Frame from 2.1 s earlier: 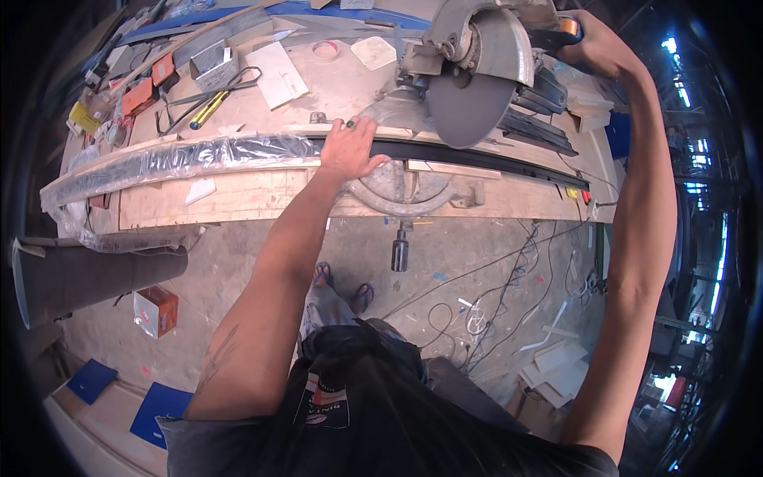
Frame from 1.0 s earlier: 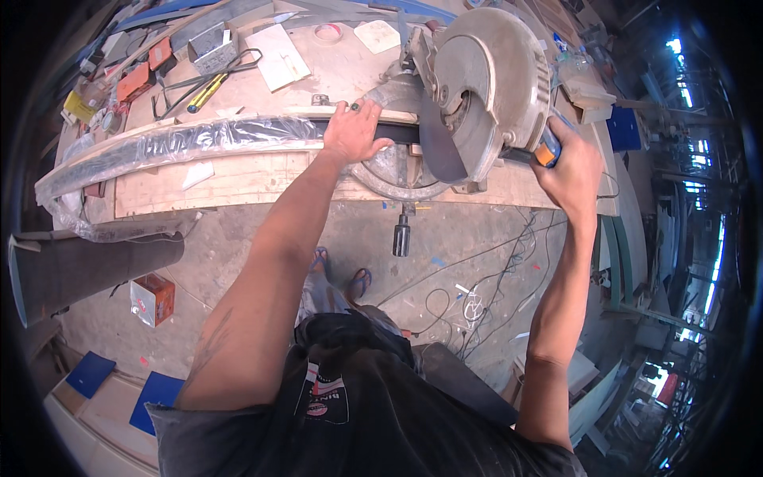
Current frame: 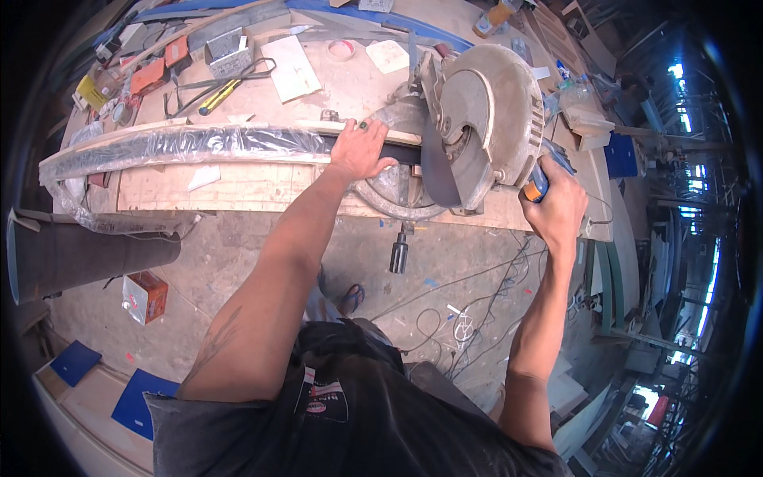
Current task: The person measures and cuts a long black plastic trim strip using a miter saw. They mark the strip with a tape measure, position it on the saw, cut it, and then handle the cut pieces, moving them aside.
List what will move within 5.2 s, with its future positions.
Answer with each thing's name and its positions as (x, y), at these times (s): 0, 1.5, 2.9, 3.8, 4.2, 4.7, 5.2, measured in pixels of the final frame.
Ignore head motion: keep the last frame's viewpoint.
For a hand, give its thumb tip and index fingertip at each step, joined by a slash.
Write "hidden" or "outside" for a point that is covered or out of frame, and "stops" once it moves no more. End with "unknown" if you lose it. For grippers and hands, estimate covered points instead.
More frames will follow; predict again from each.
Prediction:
miter saw head with blue handle: (485, 126) (480, 133) (477, 135) (475, 139) (474, 139) stops
right hand: (531, 187)/(541, 177) (520, 199)/(528, 185) (517, 205)/(527, 189) (512, 207)/(522, 195) (509, 209)/(519, 197) (506, 210)/(518, 199) (504, 213)/(515, 201)

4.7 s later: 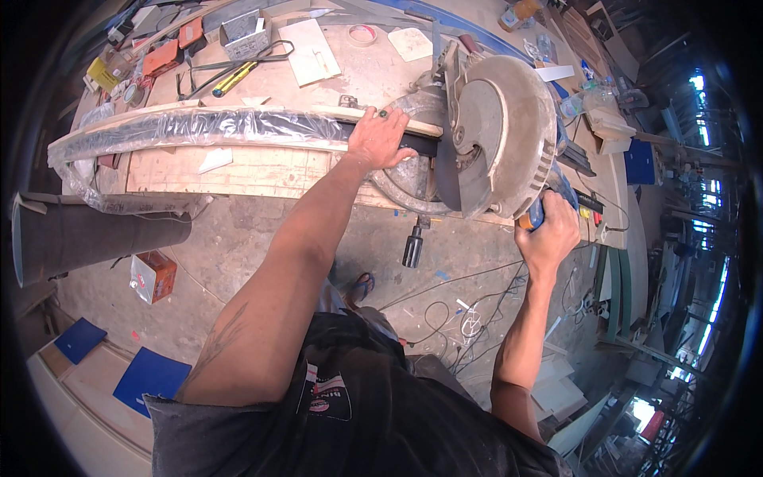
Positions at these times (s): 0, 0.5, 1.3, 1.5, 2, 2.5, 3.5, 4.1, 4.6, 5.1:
miter saw head with blue handle: (497, 137) (494, 140) (498, 139) (501, 134) (524, 95) (532, 58) (571, 64) stops
short black trim strip: hidden hidden hidden hidden (548, 173) (548, 173) (513, 169) (507, 170) (552, 223) (533, 316)
long black trim strip: (238, 125) (239, 125) (232, 125) (232, 124) (231, 124) (238, 125) (255, 123) (241, 126) stops
left hand: (413, 153)/(401, 117) (414, 152)/(401, 117) (415, 153)/(404, 116) (415, 154)/(405, 117) (415, 153)/(405, 117) (413, 153)/(403, 118) (383, 150)/(368, 103) (325, 171)/(284, 152) (324, 260)/(291, 236) (409, 332)/(410, 296)
right hand: (527, 212)/(540, 201) (524, 215)/(536, 203) (526, 216)/(538, 194) (536, 210)/(545, 187) (593, 151)/(600, 110) (603, 64)/(611, 42) (548, 172)/(529, 179) (540, 164)/(525, 168) (582, 215)/(575, 211) (567, 324)/(554, 309)

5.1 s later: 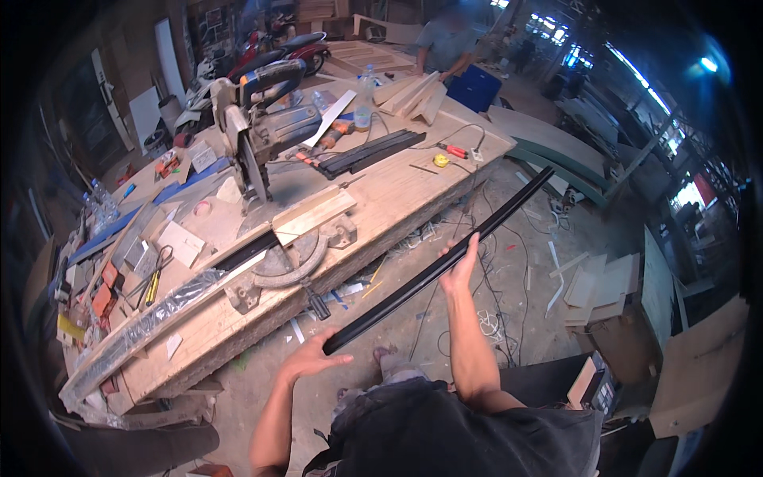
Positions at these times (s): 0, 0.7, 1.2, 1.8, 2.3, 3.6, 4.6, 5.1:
short black trim strip: (447, 260) (388, 320) (374, 314) (375, 349) (379, 353) (386, 348) (414, 336) (331, 327)
left hand: (351, 356)/(340, 336) (429, 362)/(409, 293) (393, 307)/(387, 305) (376, 366)/(367, 353) (386, 378)/(378, 362) (398, 375)/(384, 366) (410, 367)/(395, 354) (315, 356)/(298, 347)
right hand: (479, 233)/(461, 238) (412, 316)/(391, 316) (409, 308)/(419, 313) (393, 354)/(400, 328) (357, 394)/(368, 357) (370, 389)/(387, 347) (381, 387)/(388, 352) (358, 370)/(358, 337)

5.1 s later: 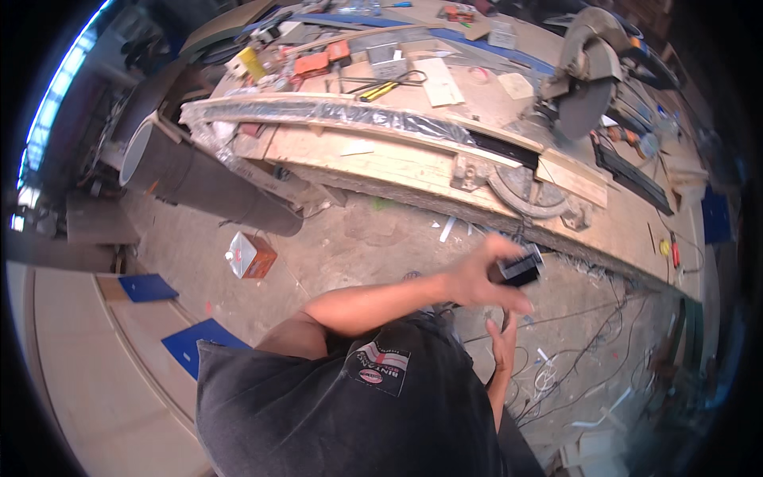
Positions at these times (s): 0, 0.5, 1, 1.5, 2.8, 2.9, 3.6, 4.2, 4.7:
short black trim strip: (513, 274) (354, 225) (324, 179) (326, 160) (315, 39) (329, 31) (408, 39) (414, 52) (412, 44)
left hand: (529, 309)/(517, 284) (250, 151)/(275, 158) (266, 150)/(273, 159) (266, 144)/(272, 157) (240, 97)/(257, 89) (252, 103)/(268, 96) (291, 274)/(291, 279) (303, 243)/(302, 247) (317, 188)/(314, 183)
right hand: (486, 321)/(508, 297) (449, 319)/(465, 289) (367, 201)/(373, 180) (367, 174)/(371, 155) (343, 91)/(366, 75) (350, 75)/(373, 61) (430, 60)/(444, 51) (428, 70)/(440, 59) (396, 67)/(416, 55)

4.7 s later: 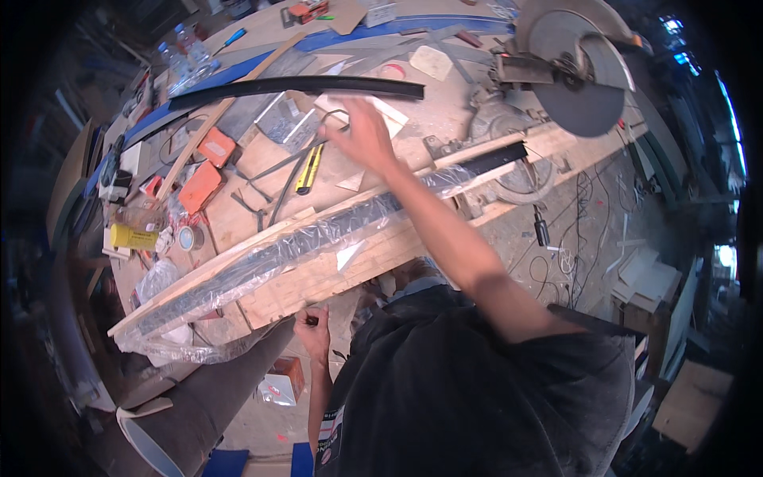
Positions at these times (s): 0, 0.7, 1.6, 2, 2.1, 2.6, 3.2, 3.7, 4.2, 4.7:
long black trim strip: (324, 231) (325, 212) (313, 227) (313, 279) (312, 290) (268, 288) (337, 309) (391, 323) (328, 325) (301, 328)
clear plastic sleeve: (280, 253) (290, 230) (258, 256) (266, 294) (261, 303) (226, 300) (270, 311) (297, 341) (209, 357) (133, 371)
left hand: (326, 310)/(317, 306) (298, 251)/(283, 227) (309, 255)/(288, 240) (226, 313)/(232, 294) (224, 315)/(236, 288) (300, 353)/(329, 315) (272, 404)/(299, 353) (328, 387)/(333, 327) (382, 339)/(368, 305) (293, 342)/(300, 343)
right hand: (327, 133)/(338, 102) (433, 230)/(441, 218) (395, 219)/(388, 198) (424, 288)/(426, 262) (429, 304)/(434, 277) (444, 326)/(444, 296) (437, 342)/(433, 306) (381, 367)/(371, 338) (374, 412)/(358, 360) (401, 364)/(404, 334)

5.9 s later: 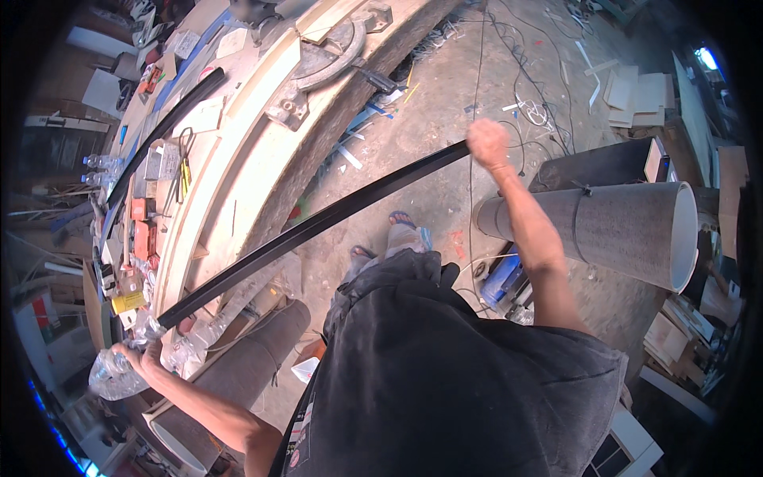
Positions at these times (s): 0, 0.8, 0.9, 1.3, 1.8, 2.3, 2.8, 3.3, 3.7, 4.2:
long black trim strip: (304, 233) (300, 226) (303, 228) (313, 242) (329, 193) (307, 143) (324, 133) (334, 130) (323, 121) (317, 113)
clear plastic sleeve: (125, 364) (141, 376) (145, 379) (163, 363) (191, 328) (192, 294) (197, 258) (202, 238) (202, 240) (198, 251)
left hand: (109, 344)/(129, 327) (127, 365)/(145, 351) (130, 369)/(148, 354) (157, 368)/(168, 341) (180, 337)/(179, 306) (185, 270)/(193, 262) (204, 245)/(207, 245) (211, 231)/(216, 237) (207, 230)/(223, 245) (329, 238)/(354, 260)
right hand: (464, 136)/(470, 133) (462, 107)/(457, 114) (485, 105)/(480, 109) (476, 122)/(436, 125) (411, 85)/(400, 88) (378, 8)/(377, 12) outside/(389, 4) outside/(396, 1) outside/(409, 5) outside

